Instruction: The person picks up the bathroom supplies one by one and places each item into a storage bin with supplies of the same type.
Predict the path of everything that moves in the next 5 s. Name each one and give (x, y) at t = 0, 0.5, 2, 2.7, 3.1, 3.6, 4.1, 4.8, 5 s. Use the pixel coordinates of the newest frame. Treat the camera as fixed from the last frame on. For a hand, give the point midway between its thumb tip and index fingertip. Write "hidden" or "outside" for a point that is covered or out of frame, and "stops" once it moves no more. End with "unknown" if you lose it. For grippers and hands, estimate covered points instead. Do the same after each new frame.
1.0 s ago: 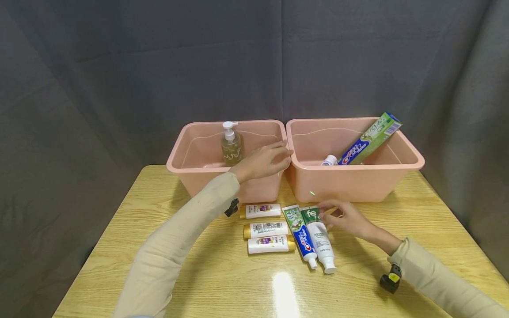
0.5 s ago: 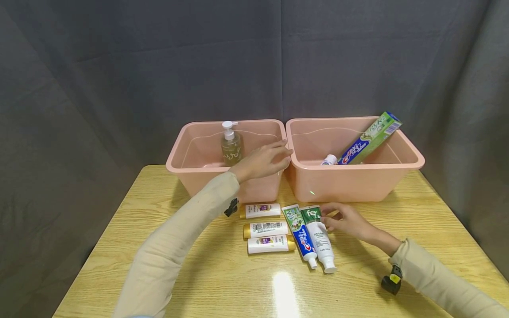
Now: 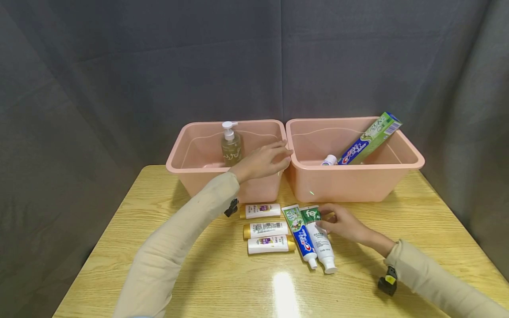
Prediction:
white and green toothpaste tube: (319, 238) (320, 238) (319, 237) (321, 234) (321, 234) (323, 233) (325, 229) (324, 227) (325, 225)

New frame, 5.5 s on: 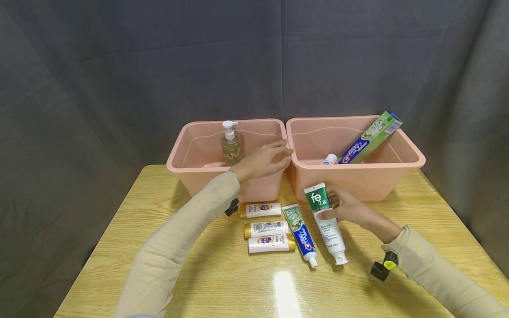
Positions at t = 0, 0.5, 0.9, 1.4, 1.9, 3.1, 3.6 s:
white and green toothpaste tube: (327, 223) (328, 220) (328, 217) (329, 215) (331, 210) (334, 200) (335, 189)
right hand: (316, 204) (318, 202) (318, 200) (319, 196) (322, 191) (326, 181) (328, 170)

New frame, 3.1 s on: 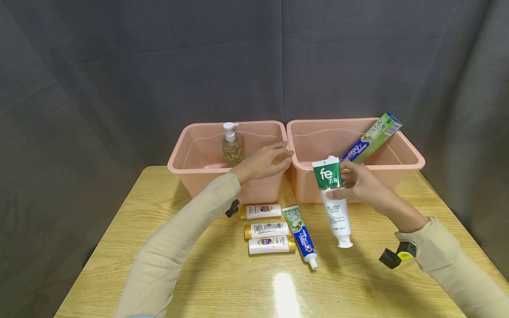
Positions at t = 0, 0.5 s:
white and green toothpaste tube: (334, 201) (335, 190)
right hand: (326, 183) (329, 171)

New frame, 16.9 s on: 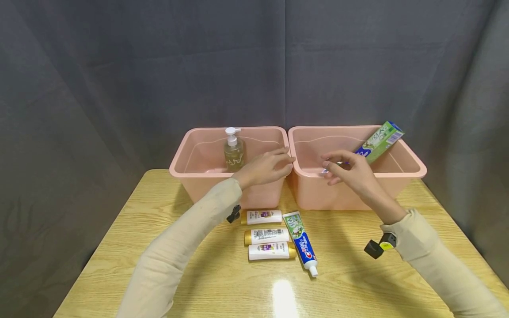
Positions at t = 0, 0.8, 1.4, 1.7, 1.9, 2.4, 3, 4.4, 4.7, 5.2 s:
right hand: (320, 162) (317, 168) (314, 178) (313, 182) (312, 184) (309, 187) (306, 194) (301, 211) stops

